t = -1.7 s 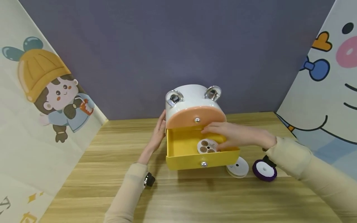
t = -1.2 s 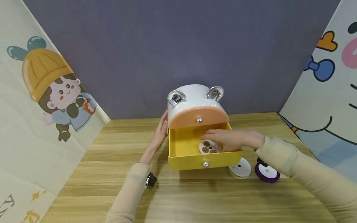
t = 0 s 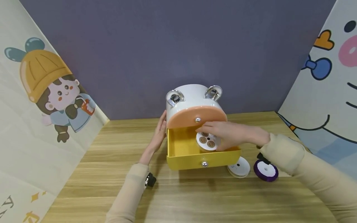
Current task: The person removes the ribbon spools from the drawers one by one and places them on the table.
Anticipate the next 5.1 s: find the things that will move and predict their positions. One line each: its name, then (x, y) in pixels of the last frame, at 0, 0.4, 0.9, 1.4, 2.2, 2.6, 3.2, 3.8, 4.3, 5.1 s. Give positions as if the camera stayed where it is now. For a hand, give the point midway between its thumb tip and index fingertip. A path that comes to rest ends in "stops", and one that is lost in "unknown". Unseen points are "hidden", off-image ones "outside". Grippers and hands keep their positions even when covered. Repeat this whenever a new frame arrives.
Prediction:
white ribbon spool with brown circles: (208, 140) (215, 133) (235, 131) (257, 145) (255, 187) (248, 195) (245, 197) stops
right hand: (207, 143) (214, 136) (235, 134) (256, 147) (253, 190) (246, 199) (243, 201) (244, 202) (233, 197) (205, 171)

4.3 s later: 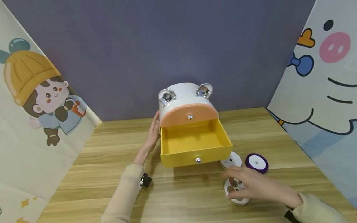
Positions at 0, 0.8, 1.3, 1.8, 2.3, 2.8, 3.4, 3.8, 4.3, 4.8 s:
yellow drawer: (195, 146) (195, 146) (195, 146) (193, 142) (192, 138) (191, 134) (190, 130) stops
right hand: (226, 190) (198, 167) (196, 164) (194, 155) (192, 147) (190, 140) (190, 135) (189, 134) (190, 140) (190, 149)

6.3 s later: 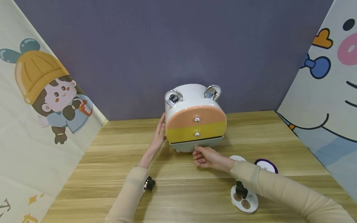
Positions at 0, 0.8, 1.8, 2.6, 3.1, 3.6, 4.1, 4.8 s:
gray-green drawer: (196, 144) (198, 151) (200, 160) stops
cream ribbon spool: hidden (194, 160) (194, 160) (194, 160) (194, 160) (192, 161) (192, 161) (211, 151)
right hand: (196, 152) (197, 164) (198, 182) (194, 164) (192, 159) (193, 161) (192, 162) (210, 148)

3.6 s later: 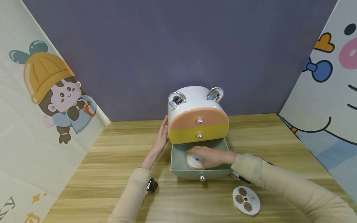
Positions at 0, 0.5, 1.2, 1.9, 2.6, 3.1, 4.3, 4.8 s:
cream ribbon spool: (196, 160) (196, 161) (216, 151) (274, 187) (280, 205) (280, 207) (278, 204) (278, 204)
right hand: (195, 162) (195, 163) (213, 149) (270, 185) (273, 206) (272, 209) (203, 193) (198, 182)

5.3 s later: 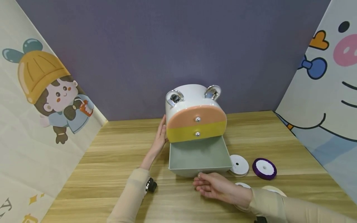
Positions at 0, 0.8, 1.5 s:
gray-green drawer: (200, 158) (199, 151) (197, 147)
right hand: (197, 178) (198, 162) (196, 155)

